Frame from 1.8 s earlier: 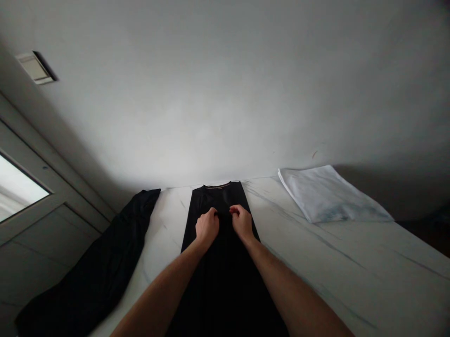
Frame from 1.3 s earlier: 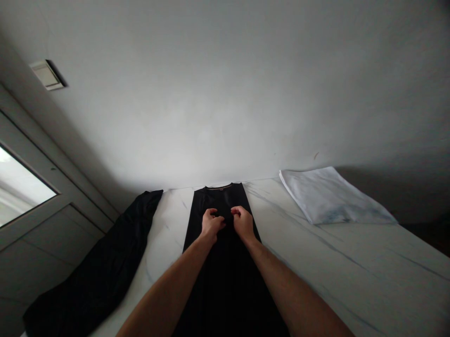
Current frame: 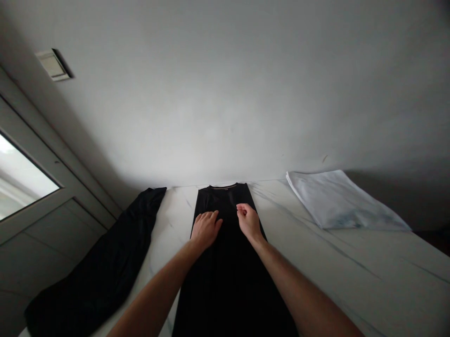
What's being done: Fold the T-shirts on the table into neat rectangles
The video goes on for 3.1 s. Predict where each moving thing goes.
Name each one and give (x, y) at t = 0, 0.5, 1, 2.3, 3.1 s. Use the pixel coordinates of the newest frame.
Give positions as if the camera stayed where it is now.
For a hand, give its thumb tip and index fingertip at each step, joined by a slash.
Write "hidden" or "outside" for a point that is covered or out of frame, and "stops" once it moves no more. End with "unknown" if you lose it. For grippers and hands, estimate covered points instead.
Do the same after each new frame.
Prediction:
black T-shirt: (228, 267) (228, 242) (227, 239) (228, 241) (225, 295)
left hand: (220, 220)/(219, 212) (203, 192)/(205, 190) (199, 190)/(199, 192) (199, 189)/(198, 189) (226, 226)/(226, 220)
right hand: (240, 209)/(236, 206) (254, 190)/(249, 188) (245, 186)/(245, 187) (212, 193)/(212, 193) (242, 331)/(238, 320)

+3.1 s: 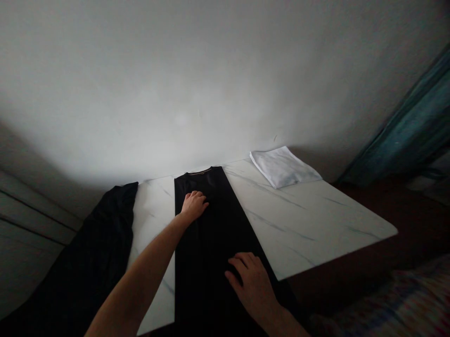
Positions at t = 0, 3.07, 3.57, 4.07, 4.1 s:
black T-shirt: (214, 253) (229, 276) (224, 263) (218, 247) (218, 247)
right hand: (231, 271)/(227, 265) outside unknown

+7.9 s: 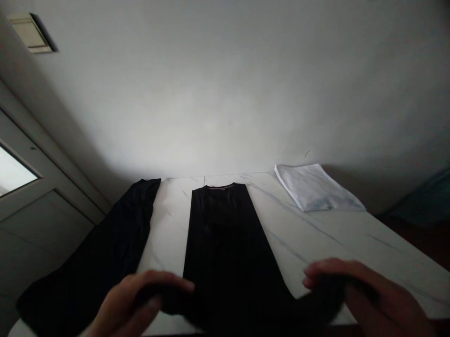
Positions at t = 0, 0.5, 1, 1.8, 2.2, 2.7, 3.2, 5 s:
black T-shirt: (231, 262) (224, 218) (223, 217) (224, 219) (223, 222) (225, 222) (225, 222) (226, 218)
left hand: (158, 303)/(172, 285) (199, 188)/(202, 188) (200, 187)/(201, 186) (209, 218)/(211, 206) (209, 222)/(212, 209) (196, 186)/(195, 191) (193, 184)/(192, 184) (193, 248)/(186, 256)
right hand: (332, 282)/(314, 271) (239, 185)/(238, 185) (239, 183)/(237, 181) (243, 188)/(245, 190) (242, 188)/(247, 191) (241, 182)/(246, 187) (240, 183)/(241, 185) (265, 247)/(272, 249)

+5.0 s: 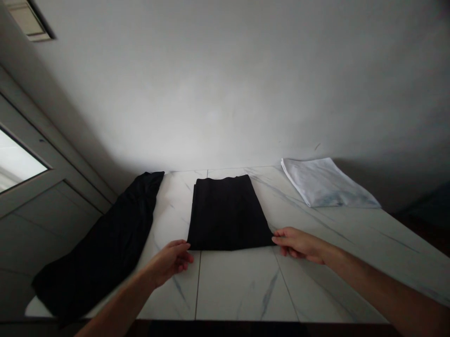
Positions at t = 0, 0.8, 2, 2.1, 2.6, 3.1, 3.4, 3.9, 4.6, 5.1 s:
black T-shirt: (228, 212) (229, 219) (228, 223) (228, 223) (228, 219) (228, 219) (228, 219) (228, 219) (228, 219) (227, 216)
left hand: (194, 240)/(187, 247) (193, 252)/(184, 260) (211, 189)/(207, 181) (212, 189)/(208, 180) (217, 190)/(215, 181) (216, 191)/(214, 183) (219, 200)/(218, 189) (216, 225)/(216, 209) (195, 199)/(193, 194) (197, 181)/(195, 183)
right hand: (268, 241)/(275, 244) (272, 238)/(285, 251) (243, 177)/(246, 174) (243, 176)/(246, 173) (232, 182)/(230, 176) (229, 191)/(230, 180) (229, 200)/(229, 184) (237, 229)/(234, 206) (252, 193)/(251, 189) (245, 175)/(246, 178)

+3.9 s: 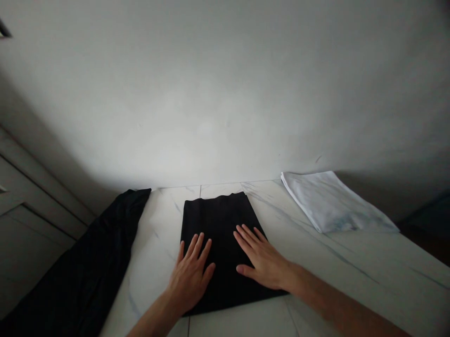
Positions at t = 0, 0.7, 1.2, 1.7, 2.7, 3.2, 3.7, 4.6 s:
black T-shirt: (225, 248) (225, 248) (224, 243) (224, 239) (226, 246) (226, 246) (225, 245) (233, 291)
left hand: (211, 263)/(211, 239) (186, 226)/(183, 219) (189, 200)/(187, 203) (186, 199)/(183, 194) (208, 223)/(206, 209) (191, 254)/(186, 238) (183, 306)/(180, 314) unknown
right hand: (237, 269)/(232, 235) (253, 217)/(251, 211) (243, 192)/(244, 195) (244, 191)/(244, 189) (227, 204)/(228, 194) (249, 235)/(247, 218) (288, 284)/(287, 284) (299, 291)/(302, 302)

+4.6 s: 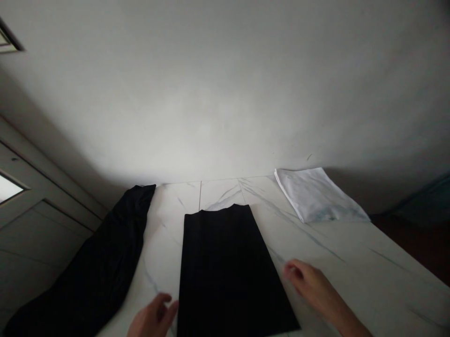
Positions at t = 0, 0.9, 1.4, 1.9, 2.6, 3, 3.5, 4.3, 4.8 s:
black T-shirt: (228, 267) (227, 258) (226, 257) (224, 255) (239, 258) (337, 248) (329, 194) (315, 203) (318, 203)
right hand: (279, 266)/(281, 274) (239, 209)/(242, 205) (239, 212)/(241, 209) (240, 210)/(236, 204) (272, 210)/(269, 204) (387, 206)/(375, 198) (341, 155)/(338, 152) (329, 176)/(328, 180) (336, 188)/(336, 196)

